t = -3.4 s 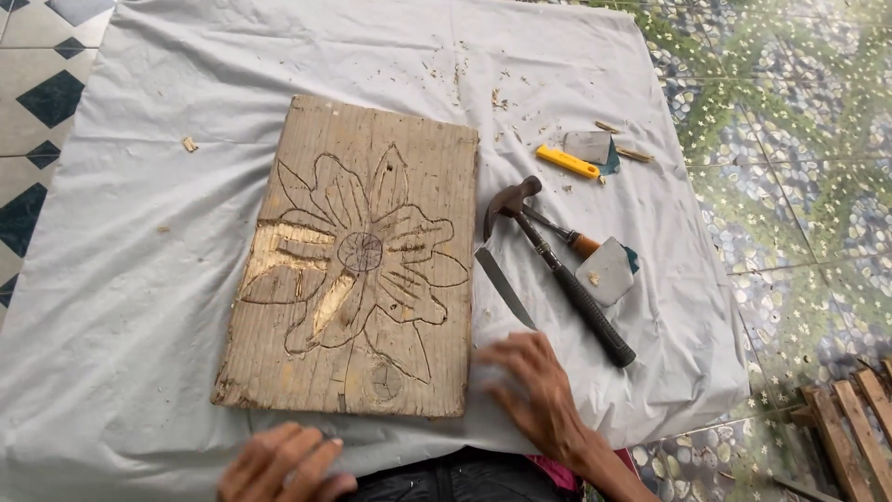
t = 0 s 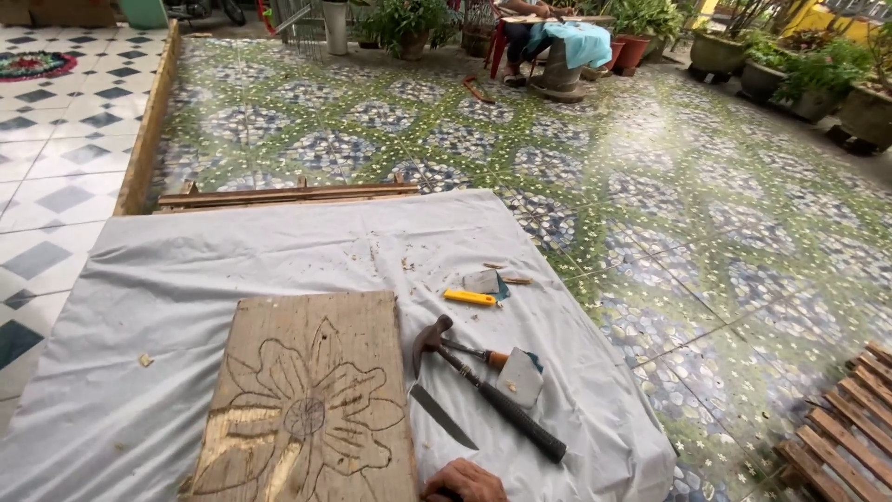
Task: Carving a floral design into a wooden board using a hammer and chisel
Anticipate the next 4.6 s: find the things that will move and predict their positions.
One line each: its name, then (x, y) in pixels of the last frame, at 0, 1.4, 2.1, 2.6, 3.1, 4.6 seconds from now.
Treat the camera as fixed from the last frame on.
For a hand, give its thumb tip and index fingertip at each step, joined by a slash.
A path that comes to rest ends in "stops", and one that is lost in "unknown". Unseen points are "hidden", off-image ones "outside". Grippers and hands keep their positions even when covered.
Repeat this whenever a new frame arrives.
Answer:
short chunky wood chip: (145, 360) (145, 360) (161, 378) (174, 394) (169, 400) (169, 400)
slender pale wood chip: hidden (190, 466) (190, 466) (190, 466) (190, 466) (187, 443)
right hand: (425, 488)/(430, 491) (442, 492)/(439, 492) (467, 490)/outside (446, 491)/(440, 496) (454, 488)/(448, 493) (444, 493)/(438, 490)

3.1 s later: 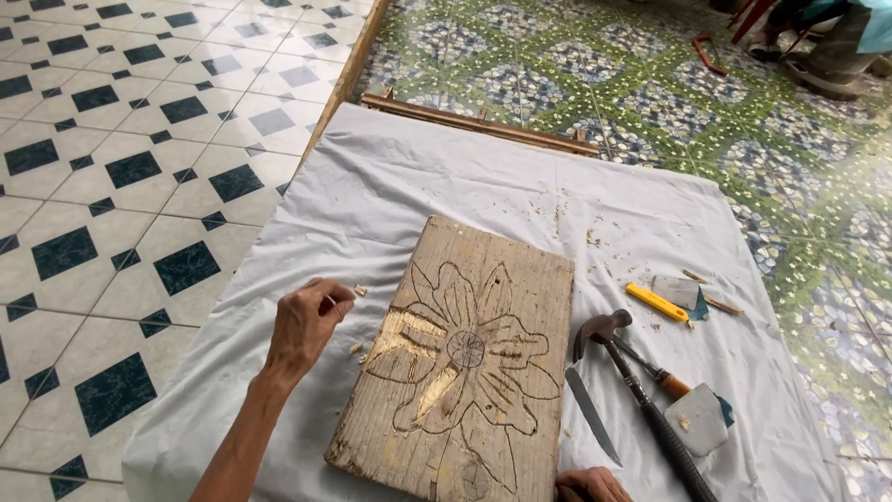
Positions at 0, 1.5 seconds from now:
slender pale wood chip: (355, 347) (359, 329)
left hand: (351, 305)/(348, 301) (355, 335)/(360, 325)

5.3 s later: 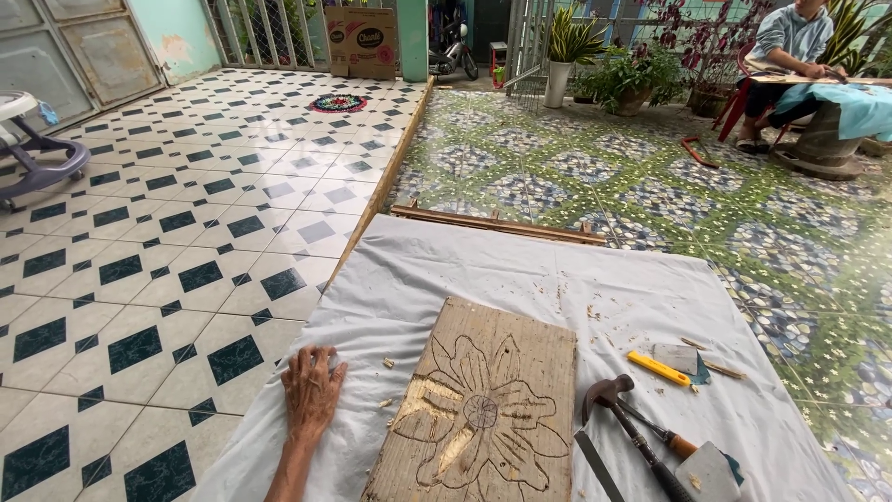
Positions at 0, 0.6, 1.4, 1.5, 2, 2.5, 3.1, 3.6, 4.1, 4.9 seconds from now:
left hand: (344, 367)/(334, 351) (344, 369)/(333, 356) (343, 373)/(335, 360) (342, 373)/(335, 360) (341, 373)/(334, 360) (342, 373)/(335, 360) (342, 373)/(334, 361) (348, 361)/(343, 353) (393, 329)/(392, 326) (395, 329)/(398, 324)

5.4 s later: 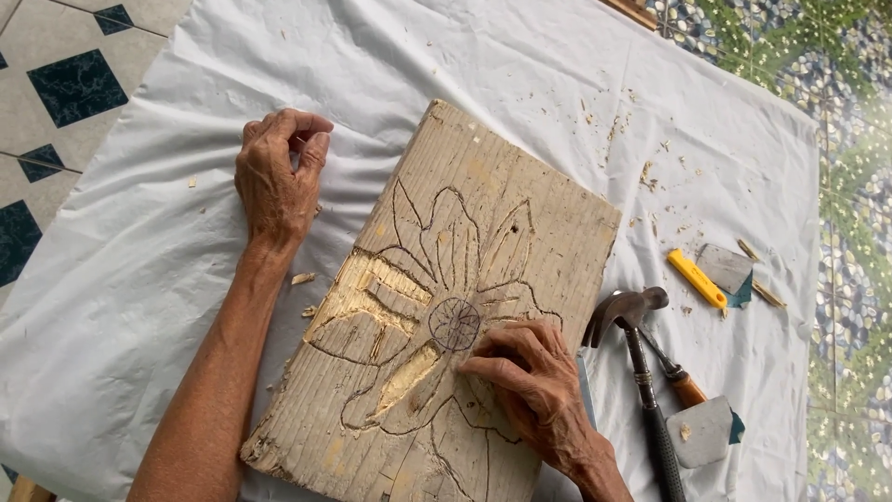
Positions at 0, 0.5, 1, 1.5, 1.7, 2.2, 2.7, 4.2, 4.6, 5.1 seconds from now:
right hand: (495, 363)/(460, 365) (482, 375)/(458, 370) (488, 363)/(449, 363) (456, 415)/(442, 355) (454, 416)/(440, 356) (449, 432)/(433, 355) (491, 366)/(452, 357) (521, 368)/(483, 386) (532, 357)/(499, 378) (527, 361)/(496, 379)

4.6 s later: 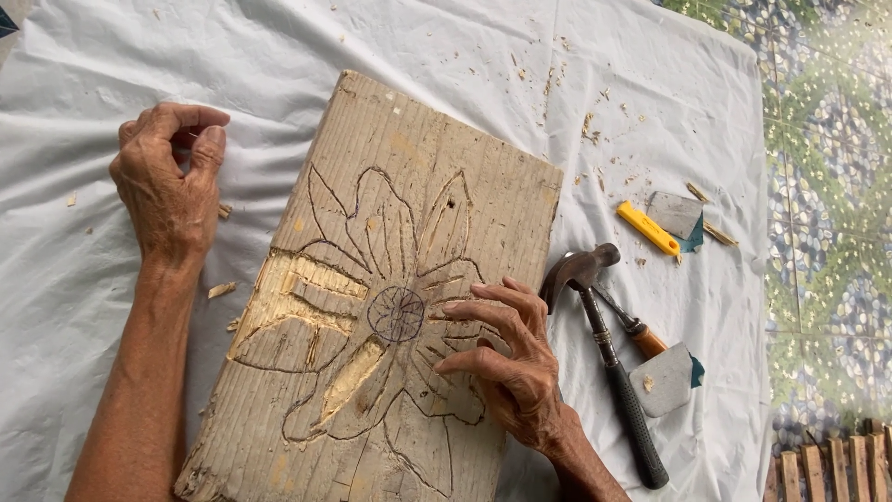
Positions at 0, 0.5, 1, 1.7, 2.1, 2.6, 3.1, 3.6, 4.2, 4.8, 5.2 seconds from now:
right hand: (471, 341)/(440, 368) (467, 345)/(436, 370) (467, 343)/(431, 371) (468, 340)/(438, 362) (463, 349)/(436, 366) (487, 335)/(456, 377) (486, 344)/(463, 378) (482, 343)/(461, 377) (475, 344)/(461, 379) (477, 342)/(456, 374) (474, 346)/(451, 386)

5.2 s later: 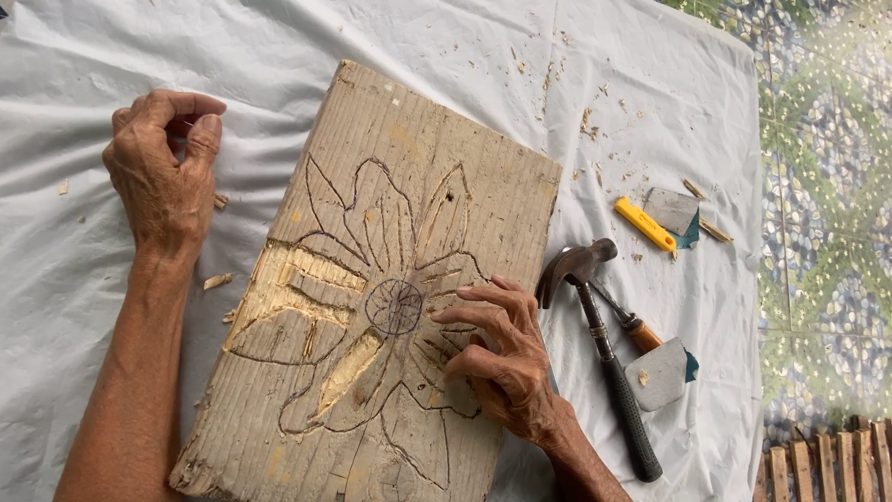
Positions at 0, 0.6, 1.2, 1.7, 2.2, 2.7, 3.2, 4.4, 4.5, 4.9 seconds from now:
right hand: (473, 339)/(450, 379) (479, 332)/(444, 372) (469, 333)/(437, 371) (465, 338)/(430, 367) (455, 350)/(420, 361) (406, 431)/(379, 344) (406, 435)/(374, 341) (403, 421)/(387, 355) (403, 420)/(390, 354) (407, 425)/(385, 362)

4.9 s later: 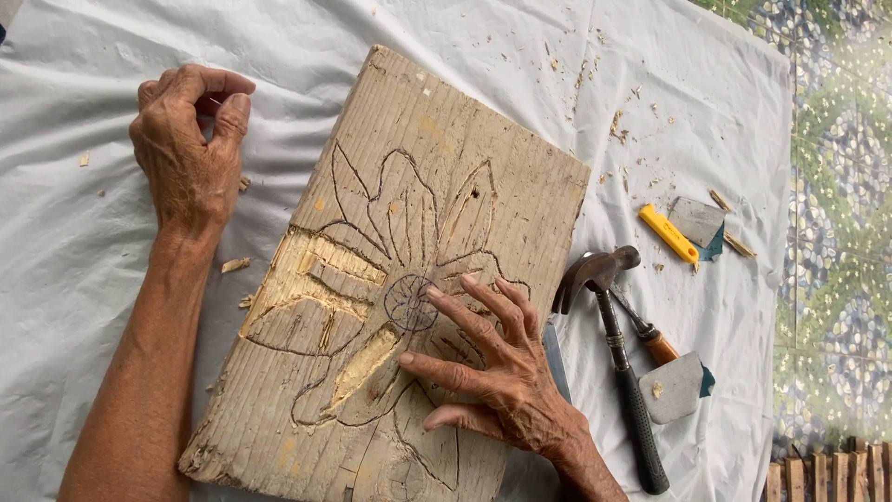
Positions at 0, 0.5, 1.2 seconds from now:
right hand: (424, 425)/(405, 361) (434, 418)/(423, 357) (492, 418)/(441, 379)

